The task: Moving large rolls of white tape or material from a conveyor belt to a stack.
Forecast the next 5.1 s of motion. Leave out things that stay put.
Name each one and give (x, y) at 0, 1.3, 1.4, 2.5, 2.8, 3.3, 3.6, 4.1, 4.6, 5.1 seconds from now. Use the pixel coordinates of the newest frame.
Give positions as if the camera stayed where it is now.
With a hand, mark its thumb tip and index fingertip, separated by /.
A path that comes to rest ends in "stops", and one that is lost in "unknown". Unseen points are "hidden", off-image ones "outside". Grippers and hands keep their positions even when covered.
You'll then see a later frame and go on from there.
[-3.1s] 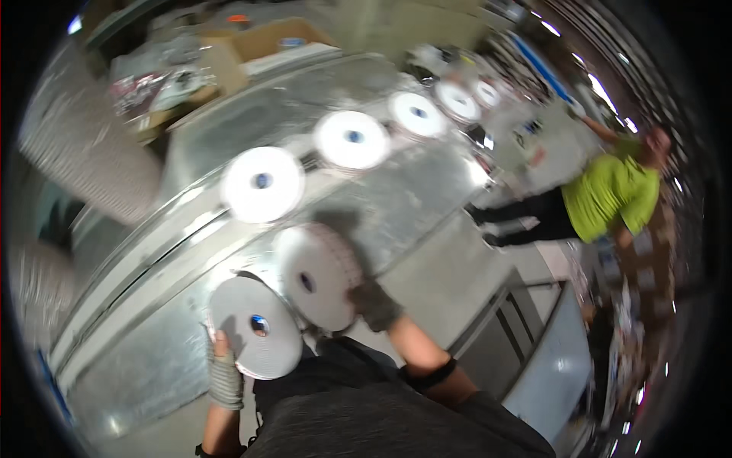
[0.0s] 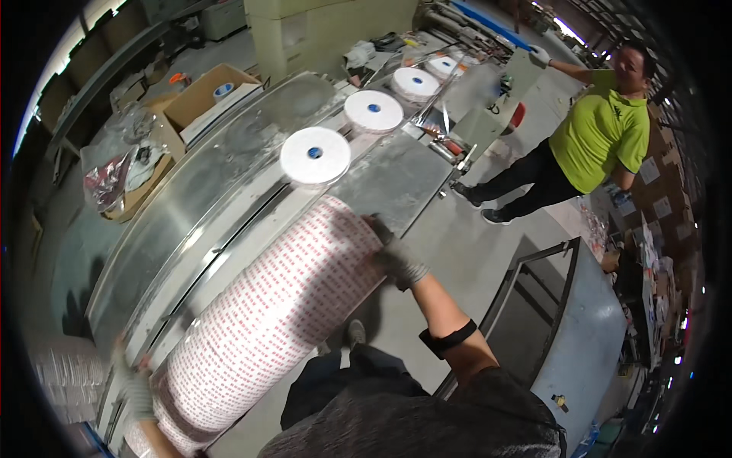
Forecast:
long stack of red-printed tape rolls: (269, 315) (243, 351) (244, 346) (250, 332) (245, 332) (245, 341) (228, 350) (214, 371) (230, 354) (234, 343)
white tape roll: hidden (316, 134) (322, 133) (385, 66) stops
white tape roll: hidden hidden hidden (308, 149) (406, 63) stops
white tape roll: hidden hidden hidden hidden (344, 152) (286, 133) (364, 80) stops
white tape roll: hidden hidden hidden hidden hidden hidden hidden (285, 252) (271, 173) (305, 124)
left hand: (145, 354)/(125, 336) (331, 277)/(288, 225) (332, 277)/(290, 225) (318, 289)/(280, 229) (299, 306)/(263, 244) (318, 308)/(276, 249) (318, 301)/(277, 241) (305, 309)/(263, 252) (324, 320)/(274, 267) (297, 329)/(259, 269)
right hand: (366, 261)/(353, 220) (308, 195)/(306, 171) (311, 190)/(310, 168) (277, 205)/(288, 181) (309, 300)/(304, 251) (269, 234)/(262, 193) (291, 232)/(286, 206) (308, 322)/(294, 277) (261, 226)/(260, 181) (300, 336)/(284, 279)

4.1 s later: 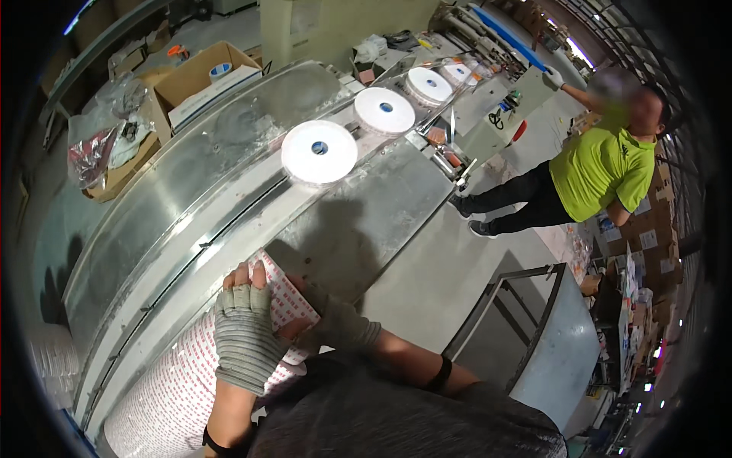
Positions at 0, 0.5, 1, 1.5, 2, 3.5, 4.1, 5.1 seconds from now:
long stack of red-printed tape rolls: (194, 378) (214, 357) (217, 355) (207, 365) (196, 374) (185, 378) (190, 379) (163, 393)
white tape roll: (286, 292) (273, 174) (409, 88) stops
white tape roll: hidden hidden (295, 323) (242, 195) (362, 114) stops
white tape roll: hidden hidden hidden hidden (247, 349) (294, 162) stops
white tape roll: hidden hidden hidden hidden hidden (214, 365) (232, 216) (388, 105)
left hand: (295, 329)/(256, 268) (314, 344)/(266, 282) (285, 348)/(249, 285) (297, 353)/(254, 301) (266, 369)/(226, 313) (237, 376)/(200, 319) (254, 376)/(217, 323) (238, 376)/(199, 329)
right hand: (297, 340)/(285, 292) (253, 227)/(257, 177) (288, 357)/(275, 295) (236, 248)/(231, 197) (270, 379)/(266, 316) (247, 386)/(235, 334) (227, 257)/(229, 209) (246, 384)/(237, 330)

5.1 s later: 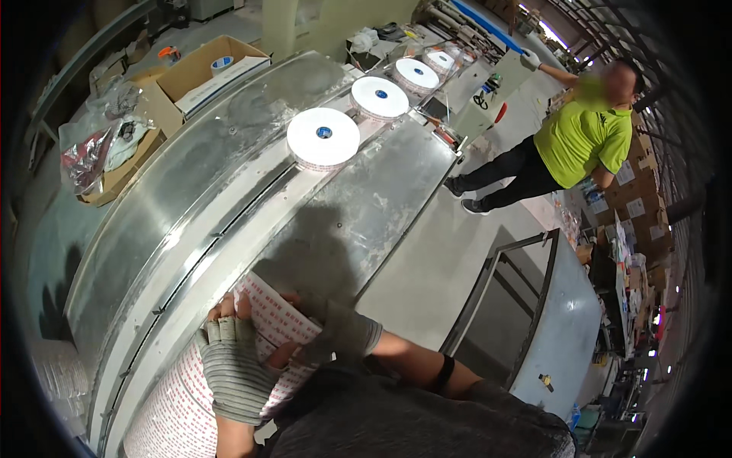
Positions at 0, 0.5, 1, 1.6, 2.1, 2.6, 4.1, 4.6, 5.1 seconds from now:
long stack of red-printed tape rolls: (200, 384) (209, 387) (255, 338) (189, 398) (201, 392) (186, 410) (173, 428) (208, 413) (191, 420)
white tape roll: (280, 309) (293, 266) (337, 109) (337, 109) (337, 109) (337, 109) (337, 109) hidden hidden
white tape roll: hidden hidden hidden (276, 310) (306, 163) (381, 94) stops
white tape roll: hidden hidden hidden hidden hidden (288, 290) (336, 127) stops
white tape roll: hidden hidden hidden hidden hidden hidden (177, 370) (152, 293) (152, 293)
left hand: (283, 350)/(241, 300) (285, 339)/(231, 293) (263, 346)/(215, 305) (273, 364)/(221, 314) (283, 384)/(215, 326) (270, 377)/(211, 329) (235, 398)/(185, 356) (227, 411)/(179, 374) (233, 421)/(181, 379)
right hand: (297, 354)/(278, 299) (306, 330)/(293, 287) (254, 221)/(262, 195) (321, 334)/(300, 307) (271, 205)/(288, 164) (305, 316)/(296, 277) (263, 370)/(251, 324) (222, 354)/(206, 318) (177, 351)/(153, 300)

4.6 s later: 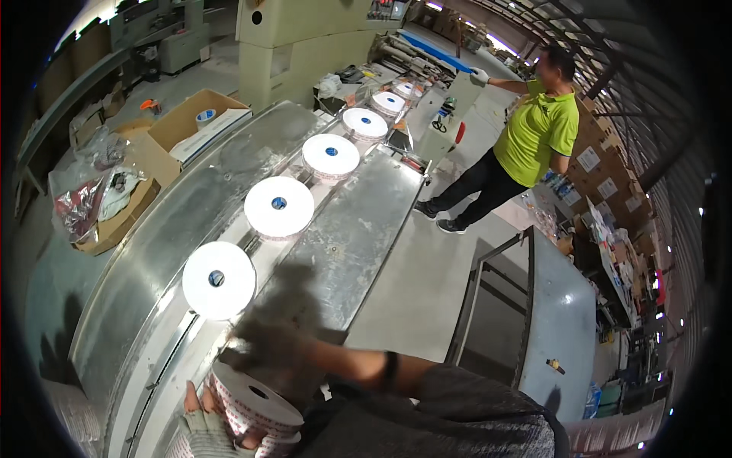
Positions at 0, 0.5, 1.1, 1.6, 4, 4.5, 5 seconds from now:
long stack of red-printed tape rolls: (240, 424) (221, 435) (214, 403) (248, 401) (235, 429) (221, 439) (208, 448)
white tape roll: hidden (161, 329) (336, 142) stops
white tape roll: hidden hidden (243, 390) (231, 328) (319, 155) stops
white tape roll: hidden hidden hidden hidden (168, 344) (204, 290) (204, 290)
left hand: (258, 422)/(209, 386) (265, 431)/(208, 395) (251, 408)/(201, 374) (257, 410)/(207, 375) (255, 441)/(197, 409) (226, 440)/(180, 406) (236, 450)/(189, 418)
right hand: (245, 370)/(228, 335) (199, 372)/(171, 324) (258, 417)/(248, 365) (260, 353)/(242, 323) (183, 385)/(162, 341) (244, 454)/(213, 412) (183, 397)/(150, 358)

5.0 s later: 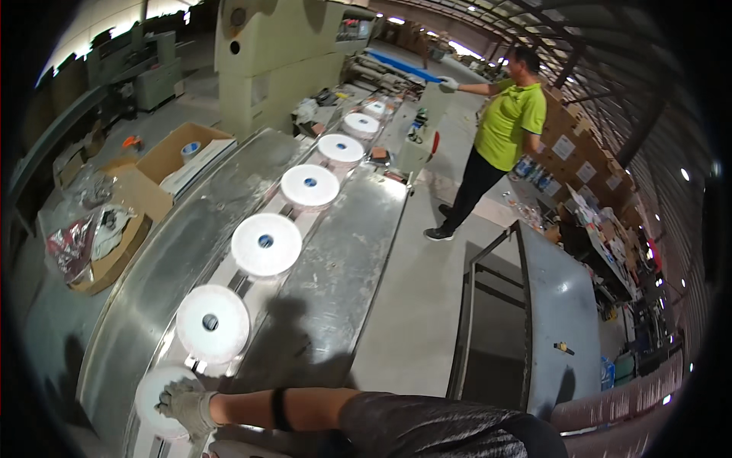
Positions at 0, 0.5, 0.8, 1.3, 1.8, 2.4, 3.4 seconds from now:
white tape roll: hidden hidden hidden hidden hidden (173, 405) (160, 417)
left hand: outside/(210, 457) outside outside outside outside outside outside
right hand: (199, 440)/(159, 406) outside outside (220, 426)/(206, 410) outside/(241, 457) (188, 448)/(169, 413) outside/(181, 451)

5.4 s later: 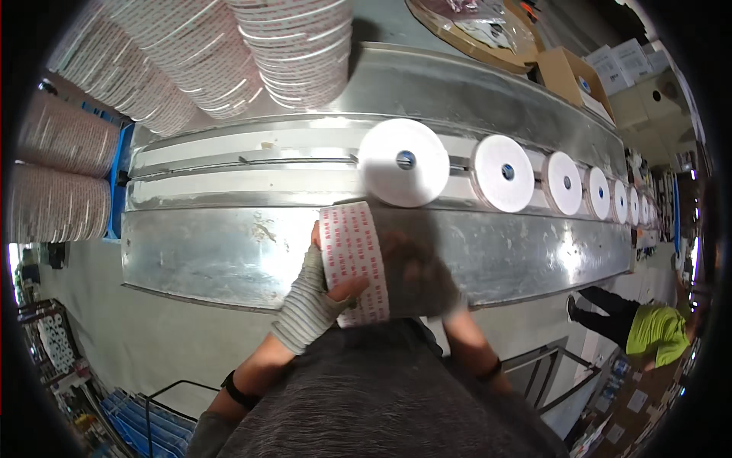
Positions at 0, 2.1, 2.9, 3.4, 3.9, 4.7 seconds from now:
long stack of red-printed tape rolls: (297, 46) hidden (550, 277) (580, 279) (584, 283) (573, 289)
left hand: (367, 283)/(337, 223) (223, 95)/(249, 86) unknown

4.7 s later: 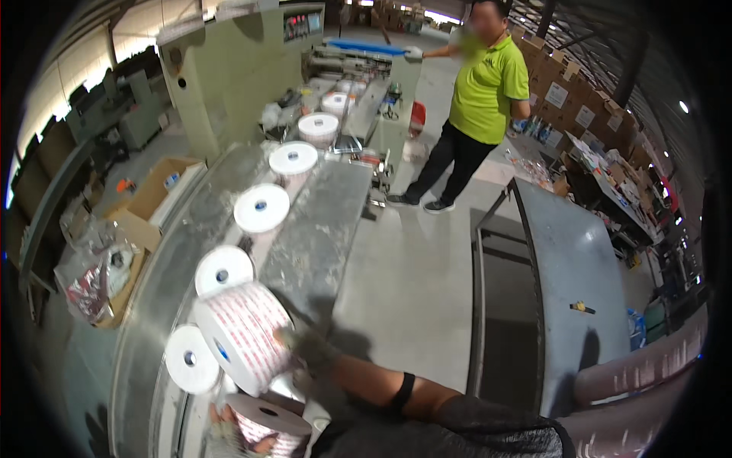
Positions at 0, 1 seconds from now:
long stack of red-printed tape rolls: (263, 429) outside
short stack of red-printed tape rolls: (244, 335) (176, 336)
left hand: (272, 438)/(223, 404) (182, 357)/(155, 336)
right hand: (268, 332)/(260, 327) (318, 337)/(305, 320)

